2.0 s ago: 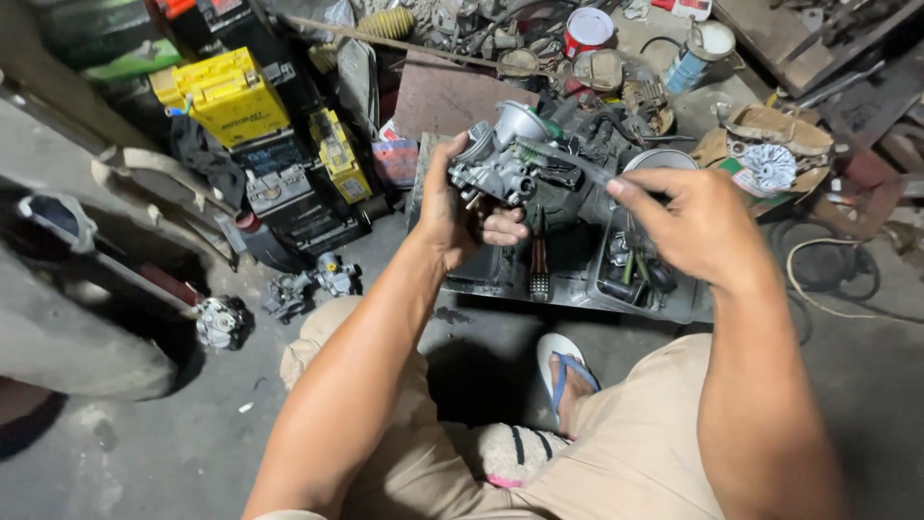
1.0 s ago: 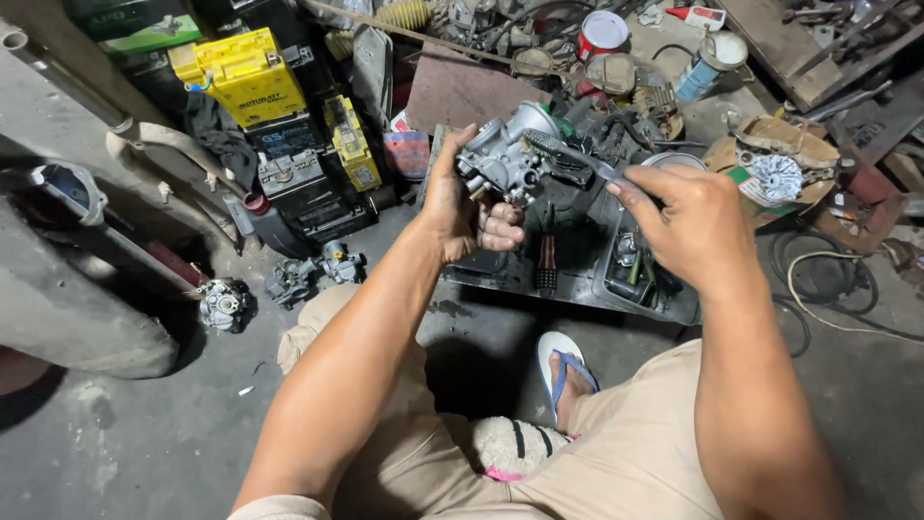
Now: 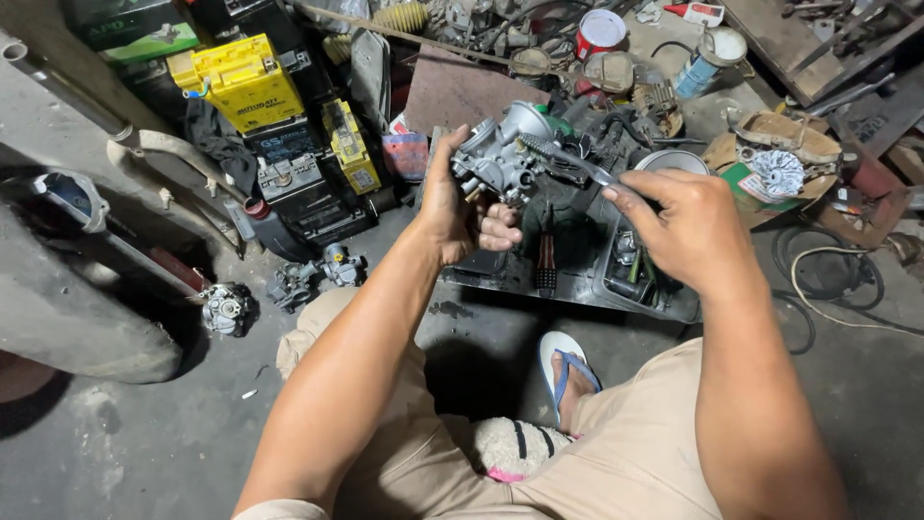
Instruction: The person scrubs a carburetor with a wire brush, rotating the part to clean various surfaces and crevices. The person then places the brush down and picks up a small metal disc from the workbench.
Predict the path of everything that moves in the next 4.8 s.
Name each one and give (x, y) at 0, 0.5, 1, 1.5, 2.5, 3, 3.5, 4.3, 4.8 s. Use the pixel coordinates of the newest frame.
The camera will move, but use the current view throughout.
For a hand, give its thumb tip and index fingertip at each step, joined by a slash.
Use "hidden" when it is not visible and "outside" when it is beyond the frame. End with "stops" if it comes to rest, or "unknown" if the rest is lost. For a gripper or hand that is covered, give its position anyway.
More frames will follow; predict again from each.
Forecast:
silver metal carburetor: (502, 153) (506, 160) (511, 163) (509, 163) (516, 160) (514, 156) (497, 145) (503, 148) (479, 135)
small wire brush: (591, 170) (596, 174) (598, 176) (592, 174) (591, 190) (589, 188) (612, 168) (586, 171) (593, 162)
left hand: (462, 130)/(513, 195) (470, 134)/(516, 197) (475, 137)/(519, 201) (472, 135)/(517, 201) (485, 135)/(530, 198) (479, 135)/(526, 188) (451, 127)/(519, 186) (459, 124)/(522, 187) (421, 111)/(510, 165)
right hand: (610, 195)/(617, 184) (617, 197)/(623, 188) (620, 196)/(627, 186) (609, 197)/(616, 186) (611, 199)/(639, 195) (608, 199)/(632, 204) (634, 178)/(652, 190) (607, 183)/(607, 197) (613, 173)/(618, 191)

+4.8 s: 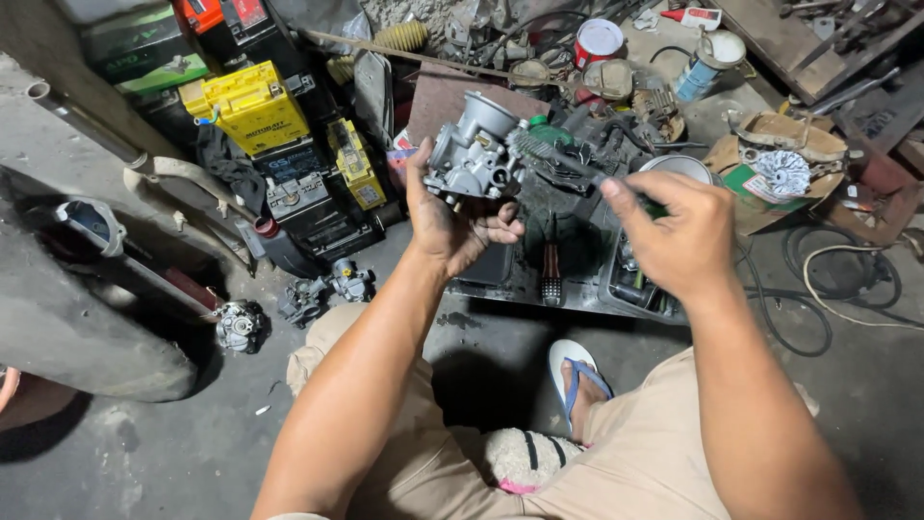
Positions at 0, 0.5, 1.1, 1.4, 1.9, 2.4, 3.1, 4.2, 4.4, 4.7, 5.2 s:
silver metal carburetor: (475, 150) (485, 158) (495, 162) (495, 160) (492, 157) (490, 154) (487, 154) (493, 150) (495, 150) (507, 158) (507, 159)
small wire brush: (588, 172) (572, 186) (574, 177) (574, 180) (575, 174) (578, 171) (566, 194) (589, 171) (604, 173) (590, 181) (595, 177)
left hand: (417, 130)/(507, 177) (431, 139)/(516, 181) (444, 143)/(526, 189) (449, 148)/(516, 186) (489, 179)/(475, 192) (540, 184)/(454, 143) (528, 191)/(444, 137) (513, 188)/(459, 152) (520, 192)/(466, 149) (532, 198)/(482, 149) (534, 198)/(497, 166)
right hand: (607, 182)/(613, 199) (596, 194)/(606, 206) (592, 189)/(599, 201) (593, 192)/(606, 204) (594, 189)/(606, 200) (599, 187)/(613, 197) (580, 215)/(601, 209) (616, 194)/(614, 188) (626, 185)/(628, 176) (612, 191)/(611, 185) (619, 184)/(611, 177)

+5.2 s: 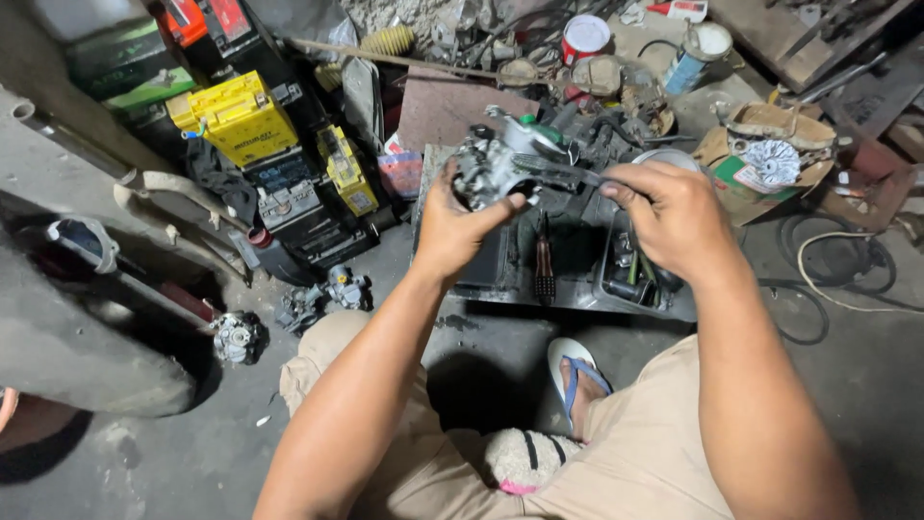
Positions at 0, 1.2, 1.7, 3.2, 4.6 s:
silver metal carburetor: (495, 162) (476, 168) (480, 163) (467, 166) (463, 168)
small wire brush: (583, 176) (561, 181) (567, 176) (548, 183) (547, 185)
left hand: (523, 199)/(486, 169) (506, 210)/(433, 145) (511, 202)/(442, 137) (419, 150)/(477, 164) (402, 154)/(488, 175)
right hand: (608, 182)/(600, 175) (578, 199)/(582, 189) (585, 191)/(584, 179) (558, 198)/(556, 185) (560, 195)/(553, 187)

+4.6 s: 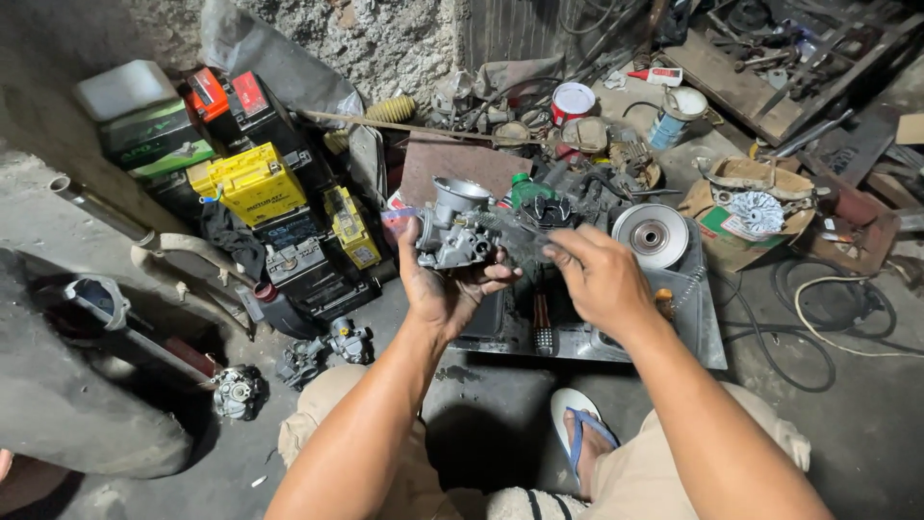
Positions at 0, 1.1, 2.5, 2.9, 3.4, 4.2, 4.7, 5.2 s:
silver metal carburetor: (458, 228) (458, 223) (482, 231) (477, 232) (472, 219) stops
small wire brush: (537, 241) (520, 255) (525, 259) (546, 248) (558, 225) (554, 231) (549, 238) (548, 250)
left hand: (401, 217)/(482, 233) (406, 215)/(457, 229) (420, 203)/(483, 221) (418, 205)/(494, 231) (461, 225)/(461, 254) (513, 253)/(436, 200) stops
right hand: (550, 251)/(543, 243) (547, 272)/(546, 263) (549, 273)/(544, 265) (570, 256)/(570, 247) (573, 246)/(576, 240) (567, 254)/(575, 242) (564, 261)/(573, 252) (566, 272)/(571, 264)

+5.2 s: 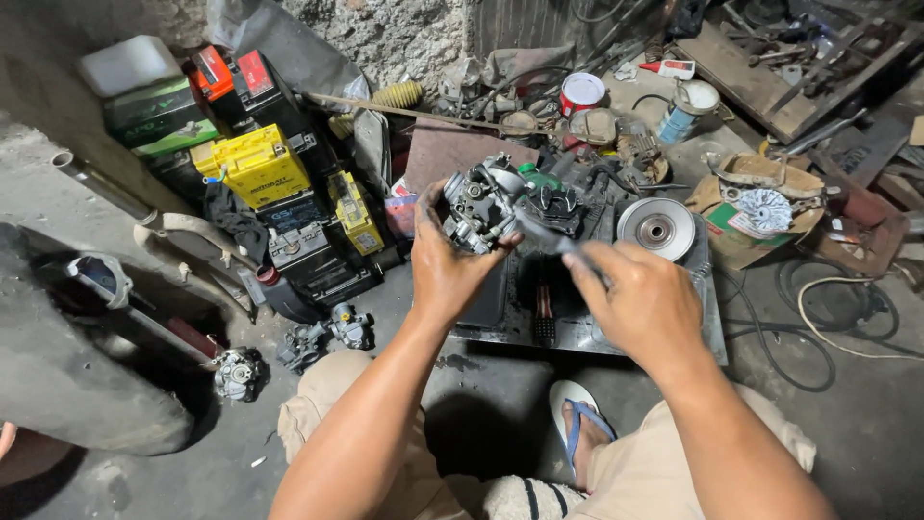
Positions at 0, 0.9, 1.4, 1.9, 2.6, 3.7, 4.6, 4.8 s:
silver metal carburetor: (481, 207) (476, 203) (480, 206) (477, 203) (484, 206) (495, 212) (507, 211) (505, 213)
small wire brush: (556, 240) (558, 223) (560, 223) (562, 243) (567, 257) (560, 243) (575, 233) (566, 241)
left hand: (516, 243)/(441, 185) (519, 247)/(437, 188) (520, 246)/(437, 186) (511, 254)/(436, 180) (515, 260)/(441, 184) (528, 263)/(461, 192) (517, 245)/(473, 198) (520, 250)/(470, 196)
right hand: (573, 262)/(578, 254) (573, 249)/(575, 241) (574, 246)/(579, 244) (581, 267)/(592, 256) (582, 277)/(594, 270) (567, 270)/(575, 263) (591, 257)/(591, 252) (580, 263)/(585, 263)

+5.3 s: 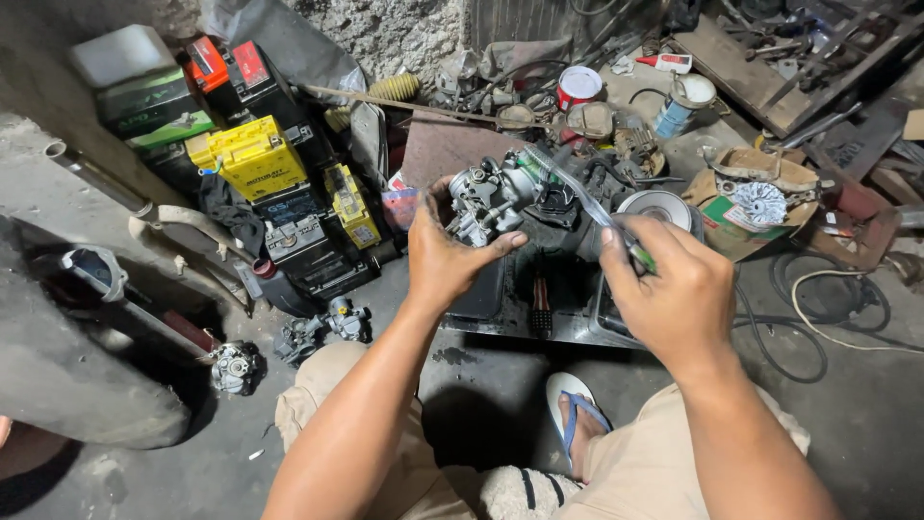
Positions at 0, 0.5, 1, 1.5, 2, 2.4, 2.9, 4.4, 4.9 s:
silver metal carburetor: (492, 199) (487, 203) (485, 205) (501, 215) (506, 215) (500, 216) (505, 229) (485, 213) (474, 220)
small wire brush: (595, 209) (573, 222) (557, 218) (555, 209) (562, 204) (570, 211) (591, 206) stops
left hand: (521, 240)/(453, 181) (516, 242)/(449, 178) (511, 244)/(445, 178) (528, 259)/(476, 187) (528, 255)/(473, 184) (512, 263)/(471, 178) (510, 272)/(486, 185) (512, 246)/(463, 179) (486, 245)/(448, 210)
right hand: (609, 232)/(609, 227) (588, 239)/(594, 239) (568, 237)/(573, 232) (570, 227)/(570, 220) (580, 229)/(581, 220) (585, 236)/(588, 228) (622, 220)/(621, 213) (620, 213)/(617, 204) (611, 217)/(607, 212)

